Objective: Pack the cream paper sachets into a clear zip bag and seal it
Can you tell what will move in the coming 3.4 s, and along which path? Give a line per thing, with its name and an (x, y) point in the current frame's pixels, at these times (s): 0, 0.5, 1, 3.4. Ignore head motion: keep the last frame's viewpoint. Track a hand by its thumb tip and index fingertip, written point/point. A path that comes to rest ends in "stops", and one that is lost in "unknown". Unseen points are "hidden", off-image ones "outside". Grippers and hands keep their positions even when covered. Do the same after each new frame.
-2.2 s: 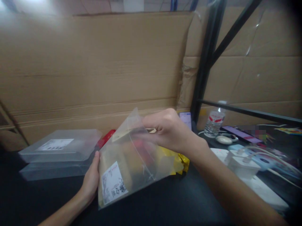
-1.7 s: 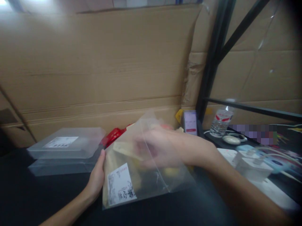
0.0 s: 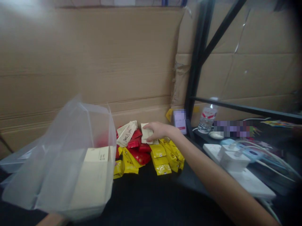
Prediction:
clear plastic bag with white label: hidden (119, 166) (130, 169) (138, 172)
cream paper sachet: (149, 134) (149, 113) (185, 101) (131, 179)
right hand: (148, 141)/(143, 128) (154, 112)/(150, 111) (182, 81)/(178, 87) (139, 162)/(124, 163)

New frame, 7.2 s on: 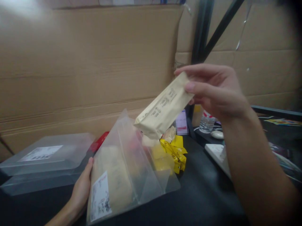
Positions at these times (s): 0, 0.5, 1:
clear plastic bag with white label: (127, 173) (130, 181) (132, 173)
cream paper sachet: (164, 107) (146, 116) (135, 155)
left hand: (98, 162)/(104, 162) (102, 163)/(110, 160) (98, 162)/(107, 159)
right hand: (182, 89)/(178, 73) (162, 105)/(161, 95) (155, 146)/(158, 138)

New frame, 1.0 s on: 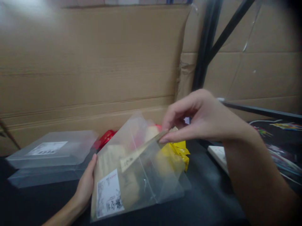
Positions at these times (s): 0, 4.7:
left hand: (102, 159)/(110, 156) (95, 156)/(102, 158)
right hand: (161, 144)/(164, 137) (165, 137)/(158, 134)

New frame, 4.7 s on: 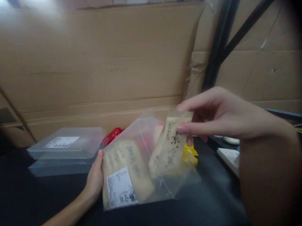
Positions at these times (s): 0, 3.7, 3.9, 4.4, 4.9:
cream paper sachet: hidden hidden (111, 176) (115, 171) (111, 173)
cream paper sachet: hidden hidden (121, 164) (126, 161) (124, 165)
cream paper sachet: hidden hidden (129, 158) (135, 158) (132, 162)
cream paper sachet: (171, 143) hidden (140, 155) (147, 157) (146, 163)
cream paper sachet: hidden (164, 109) (174, 121) (170, 137) (166, 148)
right hand: (181, 135)/(173, 132) (168, 107)/(167, 102) (179, 117)/(185, 104) (176, 138)/(174, 122) (174, 151)/(168, 141)

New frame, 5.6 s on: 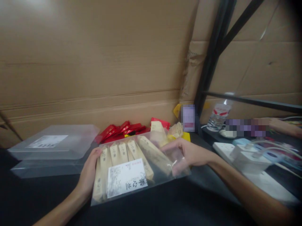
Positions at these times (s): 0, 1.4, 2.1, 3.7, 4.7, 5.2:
clear plastic bag with white label: (137, 167) (138, 177) (139, 177) (134, 160) stops
cream paper sachet: (115, 163) (117, 167) (117, 166) (113, 158) stops
cream paper sachet: (124, 160) (126, 167) (127, 166) (121, 155) stops
cream paper sachet: (139, 159) (140, 169) (139, 168) (132, 152) (131, 150) (130, 149)
cream paper sachet: (156, 156) (153, 174) (153, 175) (142, 151) (141, 149) (140, 148)
cream paper sachet: hidden hidden hidden (164, 144) (161, 133) (154, 137)
left hand: (103, 149)/(105, 150) (105, 149)/(111, 146) (108, 150)/(112, 147) (102, 148)/(104, 143) unknown
right hand: (173, 176)/(158, 159) (170, 139)/(163, 138) (163, 152)/(155, 145) (174, 135)/(170, 129) (175, 130)/(174, 120) (171, 144)/(168, 133)

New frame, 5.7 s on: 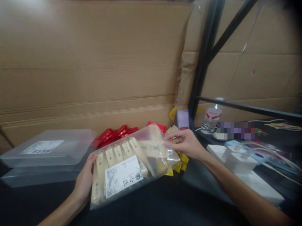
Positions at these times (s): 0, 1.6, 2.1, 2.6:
clear plastic bag with white label: hidden (132, 170) (131, 183) (130, 184)
cream paper sachet: hidden (110, 164) (113, 169) (113, 168)
cream paper sachet: hidden (118, 161) (121, 169) (122, 169)
cream paper sachet: hidden (130, 159) (132, 170) (133, 171)
cream paper sachet: hidden (140, 162) (143, 177) (143, 180)
cream paper sachet: (152, 148) (149, 167) (153, 185) (154, 190)
right hand: (165, 146)/(163, 142) (177, 132)/(172, 135) (170, 138)/(165, 138) (166, 142)/(157, 142)

